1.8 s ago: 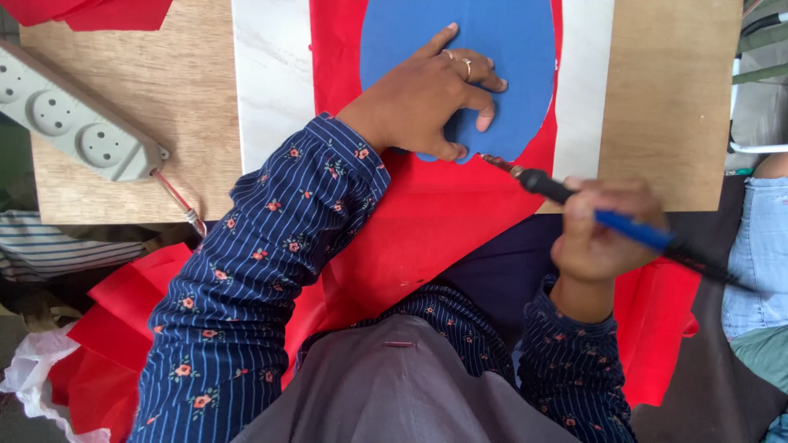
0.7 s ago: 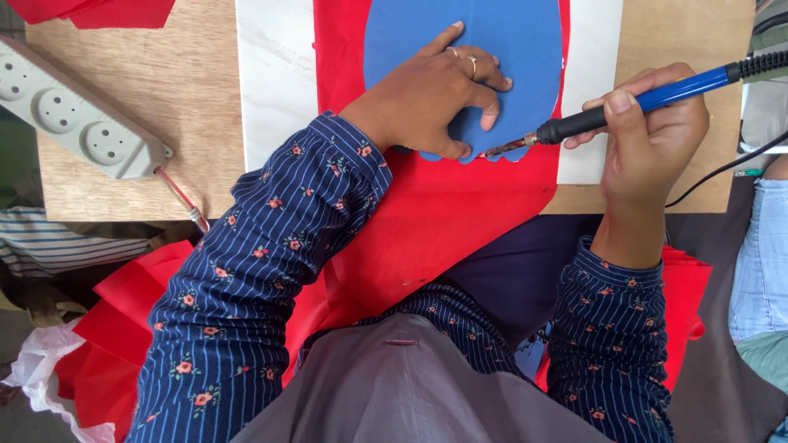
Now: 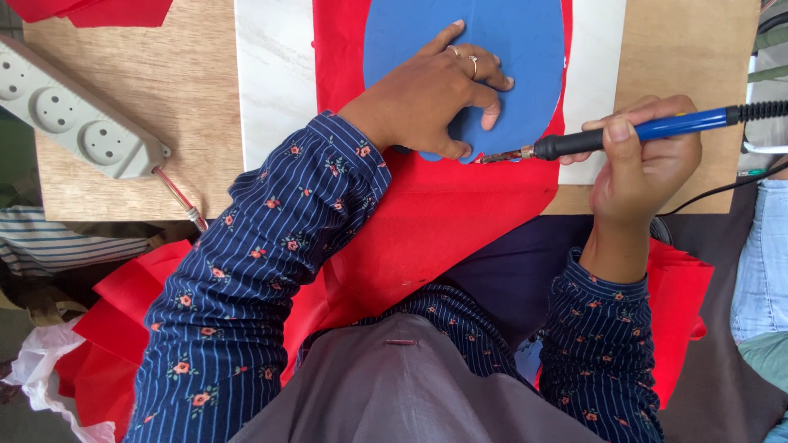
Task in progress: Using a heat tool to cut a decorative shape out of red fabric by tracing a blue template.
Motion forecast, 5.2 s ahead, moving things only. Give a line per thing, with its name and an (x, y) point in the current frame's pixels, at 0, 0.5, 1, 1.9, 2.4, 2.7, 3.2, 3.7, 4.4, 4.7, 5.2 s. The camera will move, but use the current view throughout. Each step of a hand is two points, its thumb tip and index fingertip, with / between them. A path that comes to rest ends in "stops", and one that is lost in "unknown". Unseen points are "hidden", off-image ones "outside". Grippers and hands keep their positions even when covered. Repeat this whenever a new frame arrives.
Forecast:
blue and black soldering iron: (619, 134) (615, 172) (609, 196) (577, 241) (569, 245) (565, 251) (552, 254) (544, 250) (537, 250) (533, 248) (527, 243)
left hand: (469, 156)/(486, 128) (469, 158)/(484, 129) (463, 156)/(485, 131) (464, 155)/(486, 129) (464, 126)/(489, 126) (467, 136)/(488, 126) (469, 140)/(490, 126) (468, 139)/(488, 128) (460, 132)/(489, 127) stops
right hand: (618, 114)/(623, 120) (617, 154)/(621, 156) (608, 180)/(613, 184) (570, 228)/(581, 228) (561, 232)/(574, 232) (555, 238)/(568, 236) (538, 243)/(556, 244) (530, 241)/(546, 238) (522, 243)/(538, 239) (519, 239)/(535, 237) (513, 235)/(529, 233)

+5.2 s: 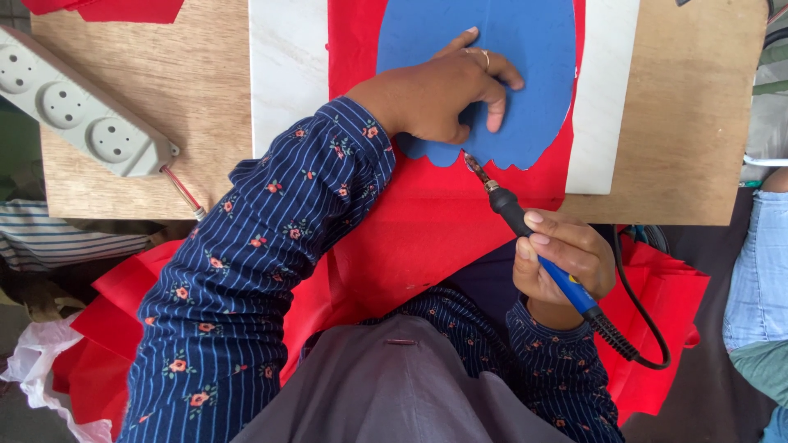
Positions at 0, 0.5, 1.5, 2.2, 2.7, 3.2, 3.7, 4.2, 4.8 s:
blue and black soldering iron: (538, 251) (534, 248) (525, 249) (595, 169) (604, 94) (597, 72) (592, 69) (585, 77) (592, 124)
left hand: (467, 135)/(490, 131) (449, 144)/(467, 126) (446, 155)/(466, 126) (443, 158)/(469, 126) (446, 159)/(461, 121) (447, 157)/(458, 121) (444, 155)/(448, 144) stops
right hand: (524, 243)/(540, 241) (519, 237)/(533, 233) (510, 237)/(523, 236) (596, 149)/(601, 158) (599, 71)/(610, 77) (587, 51)/(597, 55) (583, 47)/(589, 52) (575, 58)/(584, 63) (589, 103)/(594, 110)

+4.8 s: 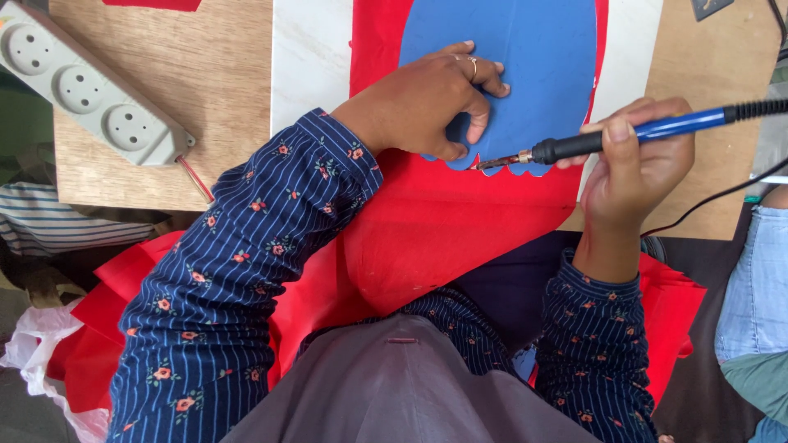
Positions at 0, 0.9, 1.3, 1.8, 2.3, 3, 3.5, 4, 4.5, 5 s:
blue and black soldering iron: (618, 135) (604, 208) (593, 225) (579, 243) (562, 255) (533, 265) (528, 266) (535, 270) (552, 248) (585, 188)
left hand: (464, 160)/(469, 142) (462, 160)/(468, 144) (462, 159)/(468, 143) (459, 156)/(467, 148) (458, 157)/(468, 149) (459, 157)/(468, 147) (459, 156)/(469, 148) (458, 152)/(463, 141) (434, 150)/(455, 141) (426, 153)/(456, 129)
right hand: (617, 115)/(620, 122) (605, 193)/(605, 193) (591, 214)/(595, 215) (579, 234)/(585, 232) (559, 245)/(570, 242) (524, 257)/(542, 257) (519, 259)/(534, 256) (523, 262)/(539, 261) (542, 236)/(557, 234) (580, 168)/(585, 177)

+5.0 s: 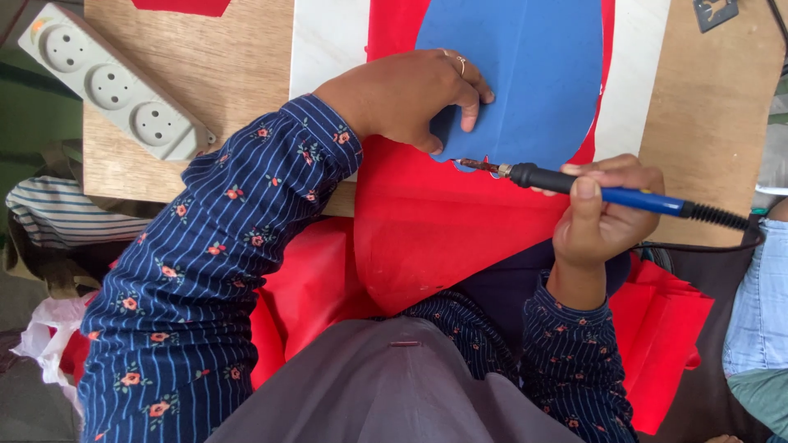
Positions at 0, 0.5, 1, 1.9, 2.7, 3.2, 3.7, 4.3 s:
blue and black soldering iron: (593, 191) (601, 152) (597, 149) (564, 236) (553, 243) (534, 246) (507, 265) (499, 269)
left hand: (436, 153)/(467, 129) (440, 153)/(468, 129) (439, 155)/(467, 129) (440, 153)/(465, 130) (435, 142)/(465, 133) (434, 141)/(464, 133) (440, 128)/(467, 133) (436, 133)/(467, 132)
right hand: (589, 171)/(594, 179) (595, 132)/(600, 135) (595, 128)/(597, 132) (557, 225)/(570, 222) (544, 232)/(559, 228) (527, 237)/(540, 234) (494, 258)/(507, 254) (484, 261)/(498, 258)

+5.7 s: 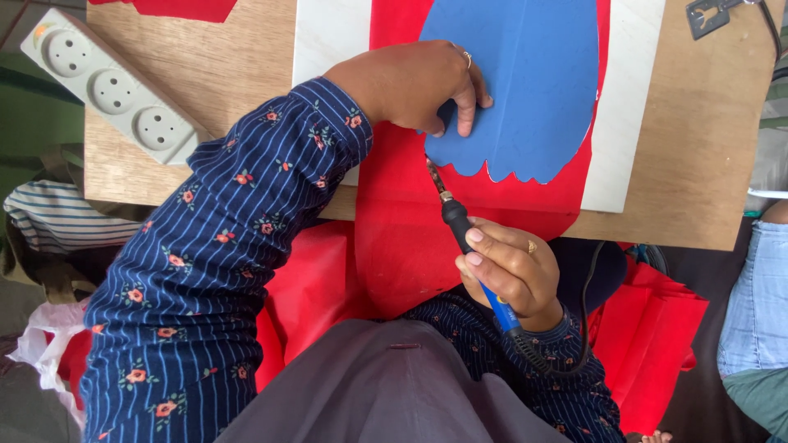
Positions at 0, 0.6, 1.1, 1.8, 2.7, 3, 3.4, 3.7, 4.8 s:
blue and black soldering iron: (480, 271) (474, 270) (472, 266) (471, 258) (470, 257) (471, 262) (472, 256) (478, 250) (509, 229)
left hand: (434, 128)/(464, 133) (439, 129)/(466, 133) (437, 128)/(464, 133) (441, 114)/(468, 128) (441, 114)/(472, 121) (439, 114)/(471, 122) (441, 113)/(470, 122) (436, 120)/(449, 120) (430, 127)/(454, 122)
right hand: (456, 254)/(473, 258) (455, 253)/(469, 258) (451, 249)/(464, 253) (450, 241)/(465, 245) (450, 241)/(464, 244) (451, 247)/(464, 249) (452, 237)/(466, 242) (460, 232)/(473, 236) (492, 215)/(504, 213)

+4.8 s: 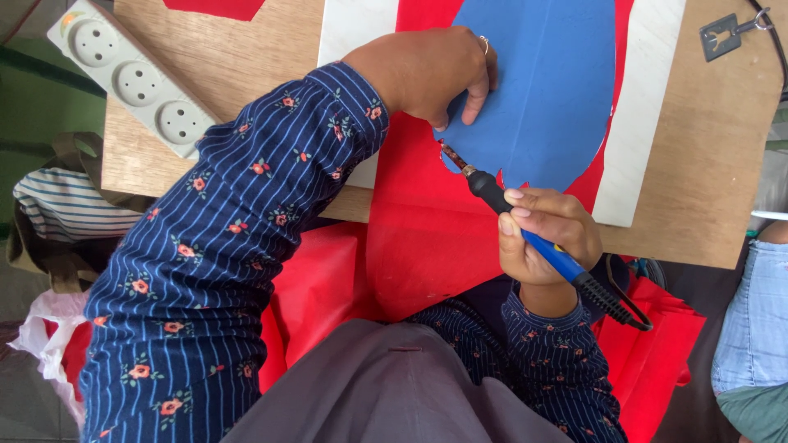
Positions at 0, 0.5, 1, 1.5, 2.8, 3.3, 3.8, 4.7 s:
blue and black soldering iron: (523, 229) (524, 229) (524, 229) (519, 230) (533, 235) outside outside outside
left hand: (441, 125)/(465, 120) (441, 124)/(466, 122) (440, 121)/(466, 122) (440, 120)/(466, 122) (440, 122)/(469, 115) (458, 75)/(478, 57) (521, 39)/(501, 6) outside
right hand: (506, 214)/(519, 212) (508, 213)/(521, 214) (508, 217)/(522, 215) (505, 216)/(521, 215) (522, 222)/(538, 220) outside/(782, 264) unknown

